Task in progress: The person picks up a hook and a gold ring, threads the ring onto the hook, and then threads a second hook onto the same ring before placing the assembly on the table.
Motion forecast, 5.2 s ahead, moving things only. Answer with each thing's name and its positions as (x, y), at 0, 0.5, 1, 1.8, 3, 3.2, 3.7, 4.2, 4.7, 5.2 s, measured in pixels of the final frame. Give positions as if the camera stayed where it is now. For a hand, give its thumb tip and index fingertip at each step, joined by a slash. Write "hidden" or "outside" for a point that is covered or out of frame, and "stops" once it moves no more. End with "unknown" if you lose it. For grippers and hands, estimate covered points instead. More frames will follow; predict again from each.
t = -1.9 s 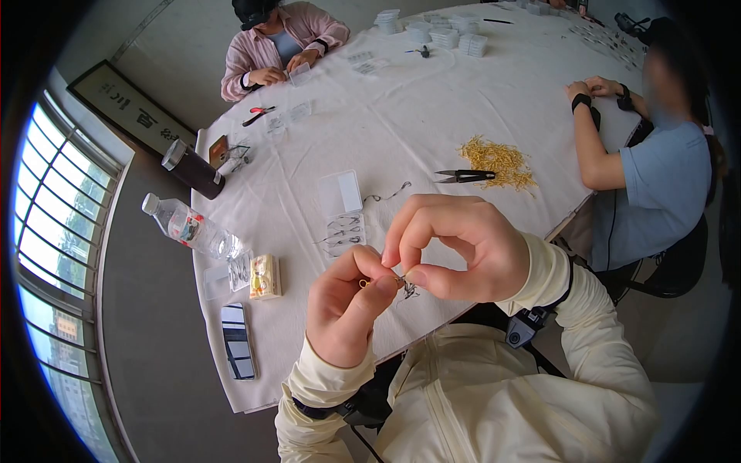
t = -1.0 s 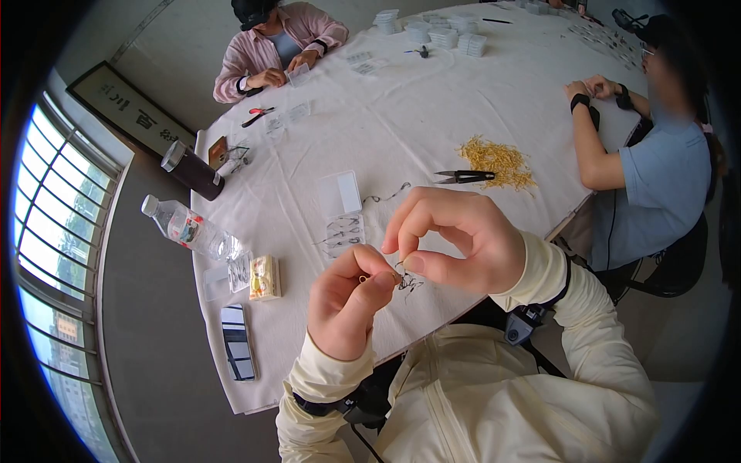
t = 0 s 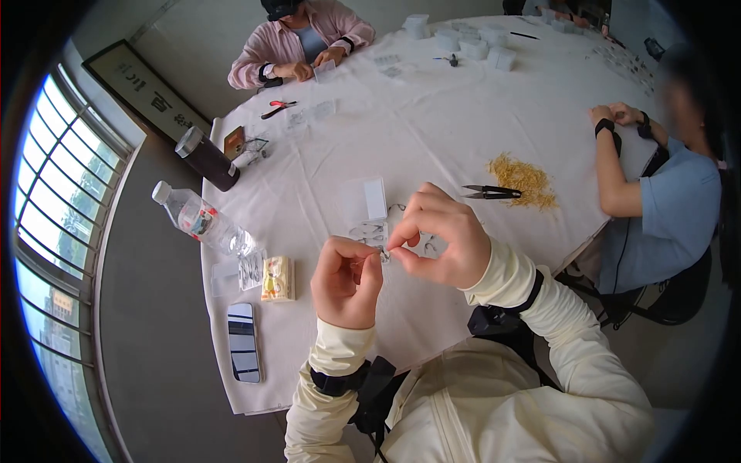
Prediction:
dark fishing hooks with gold ring: (384, 252) (392, 251) (396, 249) (393, 248) (392, 243) (392, 243) (394, 244) (396, 246) (397, 245) (402, 251)
left hand: (375, 257)/(369, 257) (386, 258)/(379, 259) (391, 257)/(384, 259) (386, 254)/(382, 255) (379, 249)/(381, 246) (378, 248)/(381, 247) (387, 250)/(385, 247) stops
right hand: (402, 250)/(401, 246) (404, 251)/(407, 249) (408, 249)/(413, 246) (406, 249)/(408, 246) (405, 242)/(409, 238) (406, 244)/(409, 239) (410, 245)/(408, 241) (406, 246)/(409, 241) (408, 244)/(412, 241) (412, 247)/(417, 243)

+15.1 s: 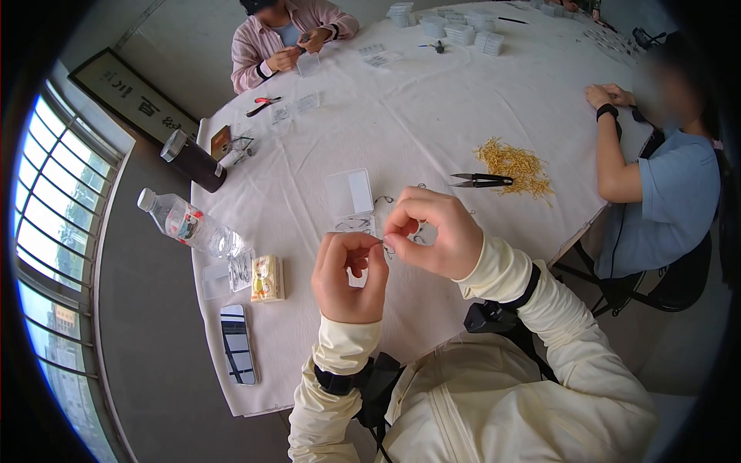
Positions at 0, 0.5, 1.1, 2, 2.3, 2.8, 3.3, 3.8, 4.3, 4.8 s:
dark fishing hooks with gold ring: (387, 247) (388, 247) (390, 250) (382, 247) (378, 245) (383, 249) (387, 262) (390, 261) (387, 264) (384, 266)
left hand: (376, 249)/(370, 246) (377, 249)/(372, 246) (374, 249)/(375, 248) (369, 249)/(374, 248) (367, 250)/(371, 249) (375, 257)/(375, 252) (381, 272)/(372, 263) (383, 275)/(374, 263) (382, 274)/(373, 267) (377, 271)/(369, 267)
right hand: (393, 240)/(394, 233) (392, 239)/(396, 234) (392, 242)/(399, 238) (393, 240)/(395, 235) (391, 246)/(393, 236) (394, 249)/(394, 240) (400, 259)/(403, 251) (402, 259)/(404, 250) (397, 262)/(398, 256) (397, 264)/(396, 256)

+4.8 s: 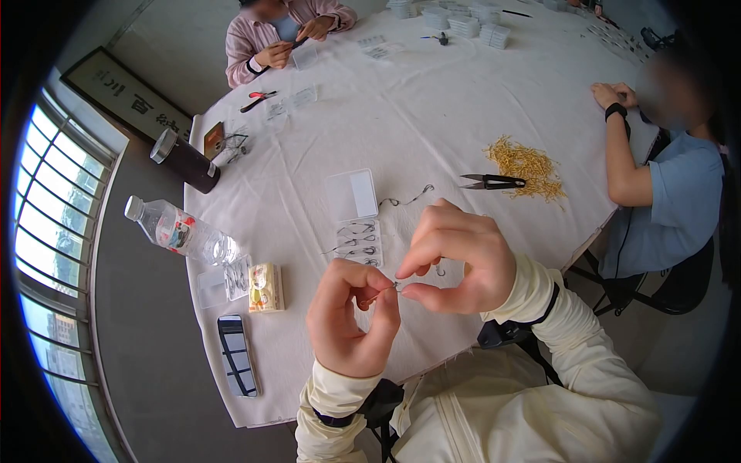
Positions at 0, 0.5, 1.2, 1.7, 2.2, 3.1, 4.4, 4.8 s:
dark fishing hooks with gold ring: (396, 286) (396, 281) (396, 281) (397, 278) (394, 277) (389, 275) (393, 267) (394, 269)
right hand: (410, 284)/(411, 277) (411, 282)/(411, 277) (411, 275)/(409, 273) (411, 276)/(411, 271) (409, 275)/(411, 271) (409, 275)/(403, 269) (412, 264)/(408, 260) (411, 267)/(410, 261)

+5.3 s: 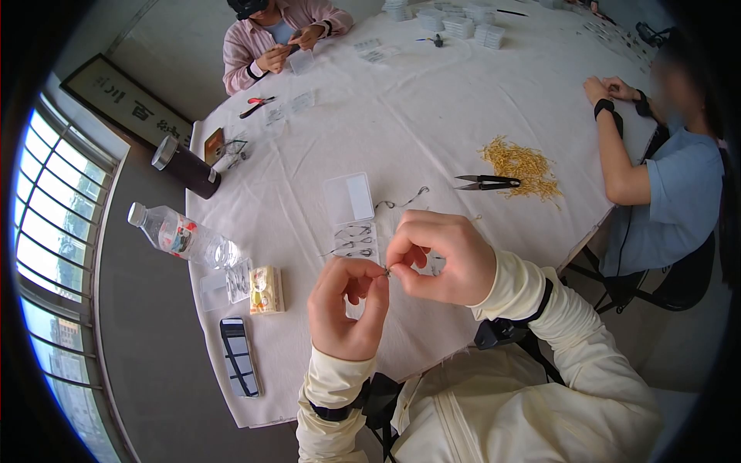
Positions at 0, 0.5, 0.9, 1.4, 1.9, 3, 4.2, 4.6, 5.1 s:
left hand: (382, 281)/(377, 277) (382, 282)/(377, 277) (385, 284)/(378, 277) (387, 282)/(380, 280) (372, 274)/(370, 272) (375, 271)/(365, 265) (379, 272)/(374, 272) (375, 265)/(375, 265) (360, 261)/(365, 257)

